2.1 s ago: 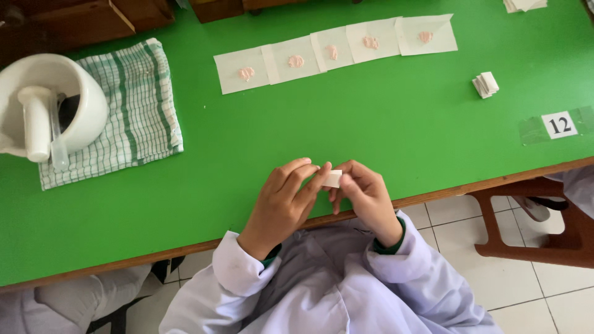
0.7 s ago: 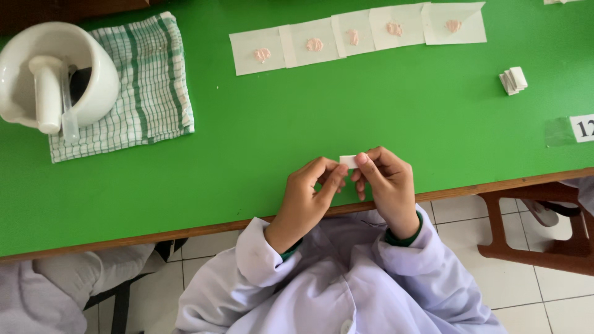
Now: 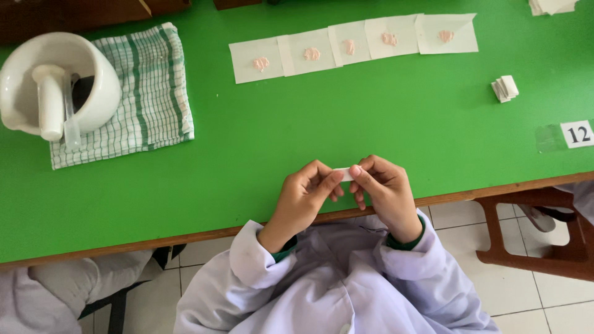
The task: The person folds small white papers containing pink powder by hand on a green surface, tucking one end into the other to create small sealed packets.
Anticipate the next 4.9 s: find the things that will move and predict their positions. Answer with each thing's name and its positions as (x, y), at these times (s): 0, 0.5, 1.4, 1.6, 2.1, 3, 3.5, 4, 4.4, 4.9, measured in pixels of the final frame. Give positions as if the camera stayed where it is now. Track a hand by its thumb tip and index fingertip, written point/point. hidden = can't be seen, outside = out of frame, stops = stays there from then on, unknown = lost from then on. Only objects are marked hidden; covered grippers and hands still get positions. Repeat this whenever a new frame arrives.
folded white paper packet: (343, 174) (339, 168) (331, 162) (331, 160) (344, 155) (337, 164) (334, 165) (326, 171) (323, 169) (321, 166)
left hand: (339, 176)/(339, 185) (334, 173)/(332, 177) (329, 174)/(330, 152) (328, 173)/(329, 152) (335, 168)/(334, 150) (335, 175)/(334, 155) (332, 174)/(332, 157) (329, 183)/(332, 169) (328, 180)/(331, 166) (325, 171)/(327, 161)
right hand: (355, 168)/(354, 180) (351, 168)/(346, 167) (341, 175)/(333, 160) (337, 179)/(333, 163) (359, 160)/(364, 150) (355, 162)/(356, 159) (349, 167)/(347, 163) (342, 175)/(341, 169) (336, 172)/(334, 169) (334, 169)/(331, 164)

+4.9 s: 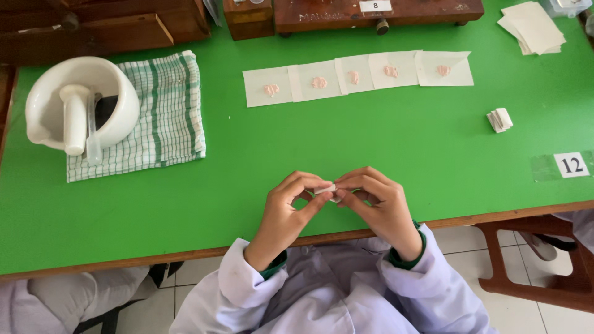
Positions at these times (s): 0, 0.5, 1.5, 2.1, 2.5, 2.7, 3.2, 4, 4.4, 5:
right hand: (338, 194)/(335, 189) (337, 194)/(337, 188) (343, 192)/(342, 183) (342, 192)/(338, 179) (341, 192)/(340, 176) (340, 191)/(341, 176) (341, 192)/(341, 182) stops

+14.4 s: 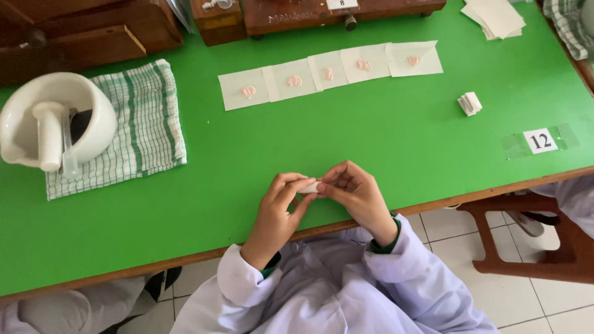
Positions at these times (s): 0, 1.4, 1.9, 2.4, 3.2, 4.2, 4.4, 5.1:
right hand: (319, 190)/(322, 180) (320, 190)/(323, 180) (320, 189)/(320, 180) (320, 189)/(325, 182) (320, 188)/(326, 180) (324, 188)/(332, 181) (322, 189)/(332, 181) (324, 192)/(337, 187)

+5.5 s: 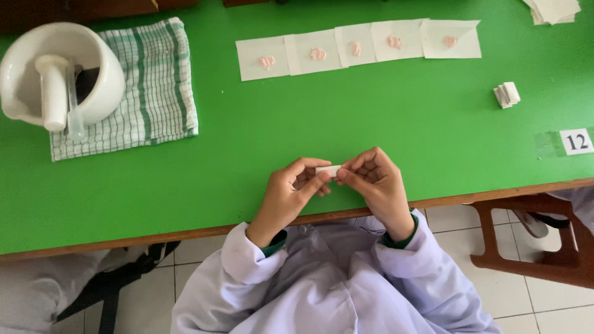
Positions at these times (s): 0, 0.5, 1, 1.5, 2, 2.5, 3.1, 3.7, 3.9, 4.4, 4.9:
folded white paper packet: (328, 172) (327, 172) (327, 172) (329, 173) (329, 174) (399, 143) (531, 88) (528, 87) (518, 88) stops
left hand: (327, 177)/(328, 163) (325, 174)/(328, 171) (325, 173)/(326, 166) (326, 174)/(329, 170) (326, 173)/(330, 174) (323, 172)/(327, 171) (327, 173)/(330, 175) stops
right hand: (342, 175)/(352, 169) (343, 173)/(353, 168) (340, 174)/(351, 167) (339, 175)/(339, 169) (336, 177)/(336, 170) (400, 152)/(404, 145) (542, 93)/(552, 91) (532, 92)/(539, 92) (526, 91)/(529, 93) (517, 98)/(521, 95) (516, 87)/(512, 83)

